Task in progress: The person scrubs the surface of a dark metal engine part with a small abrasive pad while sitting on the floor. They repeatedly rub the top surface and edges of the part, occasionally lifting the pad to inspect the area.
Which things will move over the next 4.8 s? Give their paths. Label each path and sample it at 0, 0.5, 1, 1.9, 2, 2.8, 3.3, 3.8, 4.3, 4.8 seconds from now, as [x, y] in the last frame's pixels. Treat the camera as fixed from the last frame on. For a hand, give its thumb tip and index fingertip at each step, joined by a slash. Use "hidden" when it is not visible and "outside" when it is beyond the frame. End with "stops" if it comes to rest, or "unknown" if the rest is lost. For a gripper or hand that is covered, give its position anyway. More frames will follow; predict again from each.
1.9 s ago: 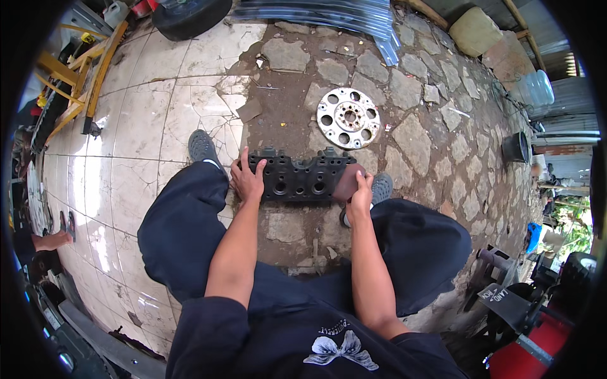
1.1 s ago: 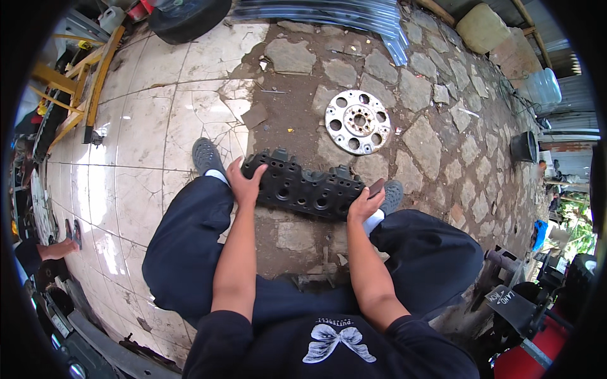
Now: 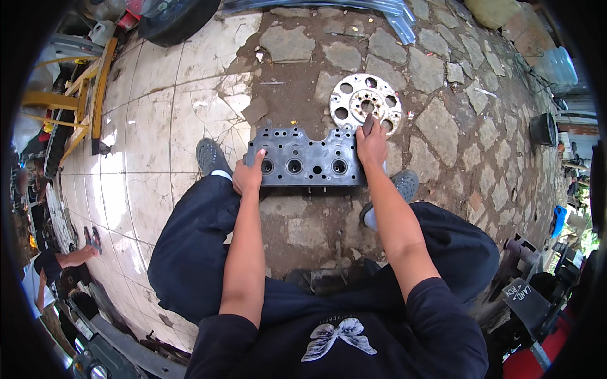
dark metal engine cylinder head: [305, 161] [308, 174] [316, 171] [318, 176] [317, 178] [313, 175] [314, 174] [314, 177] [317, 177] [320, 184]
small brown abrasive pad: [368, 124] [371, 131] [349, 150] [320, 173] [319, 167] [313, 153] [318, 167] [320, 159] [341, 174] [352, 165]
left hand: [264, 150]/[244, 163] [268, 170]/[242, 178] [271, 164]/[254, 170] [274, 170]/[256, 181] [274, 170]/[256, 181] [272, 169]/[256, 178] [270, 169]/[253, 179] [271, 172]/[255, 181] [270, 171]/[249, 177] [291, 169]/[268, 147]
right hand: [359, 128]/[375, 117] [361, 134]/[374, 124] [344, 156]/[343, 141] [312, 180]/[311, 166] [311, 177]/[310, 163] [307, 165]/[306, 151] [308, 173]/[308, 158] [312, 168]/[310, 153] [328, 180]/[330, 166] [340, 172]/[346, 155]

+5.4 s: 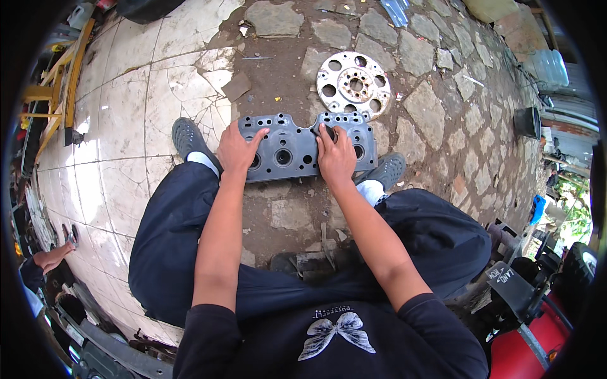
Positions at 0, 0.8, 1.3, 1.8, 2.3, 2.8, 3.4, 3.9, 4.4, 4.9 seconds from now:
dark metal engine cylinder head: [303, 150] [304, 154] [305, 154] [305, 158] [306, 158] [303, 139] [296, 136] [295, 137] [286, 134] [299, 164]
small brown abrasive pad: [330, 133] [330, 136] [328, 156] [327, 147] [333, 132] [329, 124] [375, 115] [374, 121] [366, 120] [376, 156]
left hand: [268, 131]/[240, 123] [267, 135]/[237, 125] [266, 135]/[236, 127] [267, 141]/[238, 132] [268, 140]/[240, 131] [264, 122]/[239, 119] [242, 131]/[221, 136] [232, 131]/[221, 150] [240, 129]/[230, 145] [239, 154]/[222, 169]
right hand: [319, 141]/[323, 128] [323, 146]/[323, 133] [326, 159]/[322, 144] [327, 158]/[321, 141] [327, 142]/[325, 127] [321, 132]/[323, 119] [356, 112]/[372, 109] [355, 123]/[365, 120] [363, 124]/[366, 119] [361, 157]/[364, 150]

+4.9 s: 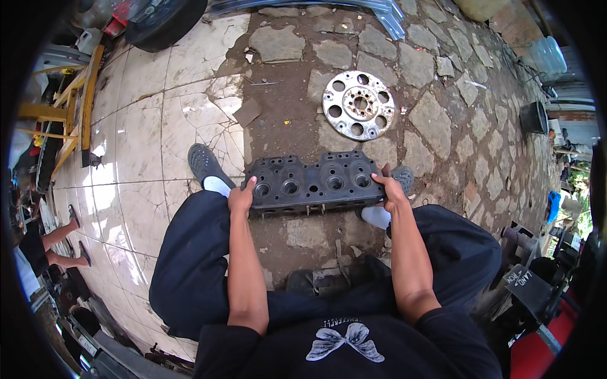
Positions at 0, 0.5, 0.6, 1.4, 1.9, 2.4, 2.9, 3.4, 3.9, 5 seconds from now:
dark metal engine cylinder head: [314, 183] [313, 178] [311, 179] [315, 199] [315, 199] [318, 181] stops
small brown abrasive pad: [387, 171] [403, 158] [403, 146] [334, 223] [363, 227] [393, 181] [388, 192] [389, 186] [387, 178] [386, 182]
left hand: [256, 175]/[241, 190] [252, 172]/[235, 182] [251, 169]/[233, 172] [328, 230]/[321, 216] [362, 233]/[355, 225] [343, 180]/[332, 173] [336, 183]/[326, 171] [332, 182]/[325, 170] stops
right hand: [373, 173]/[376, 166] [390, 161]/[395, 154] [392, 153]/[392, 148] [341, 222]/[336, 209] [377, 225]/[367, 203] [398, 185]/[397, 179] [391, 199]/[391, 189] [383, 184]/[386, 189] [381, 180]/[386, 179] [380, 183]/[382, 180]

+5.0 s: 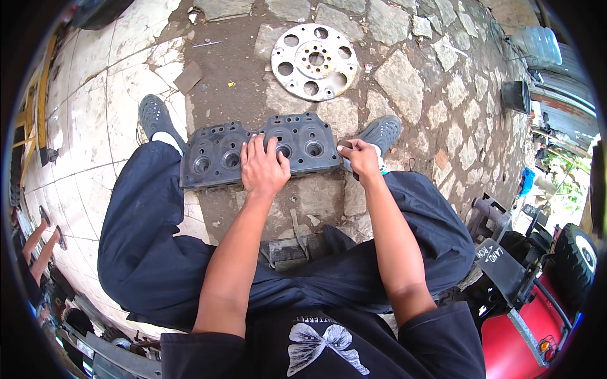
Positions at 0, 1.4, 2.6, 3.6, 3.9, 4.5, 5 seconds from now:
small brown abrasive pad: [344, 146] [344, 140] [343, 140] [344, 148] [347, 133] [343, 144] [350, 152]

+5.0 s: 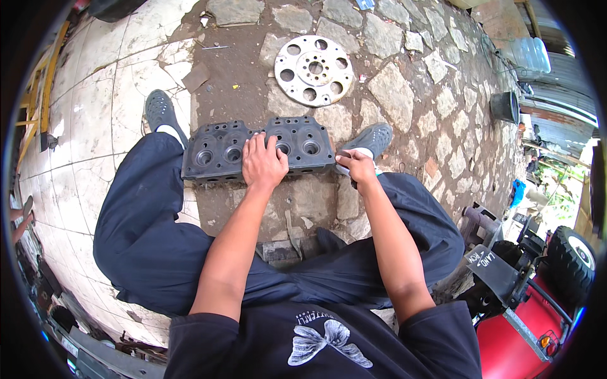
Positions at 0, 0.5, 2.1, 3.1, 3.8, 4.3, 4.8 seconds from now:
small brown abrasive pad: [343, 155] [341, 152] [342, 150] [337, 138] [338, 136] [337, 139] [336, 134]
right hand: [334, 155]/[337, 151] [335, 154]/[338, 152] [334, 151]/[338, 149] [331, 142]/[333, 141] stops

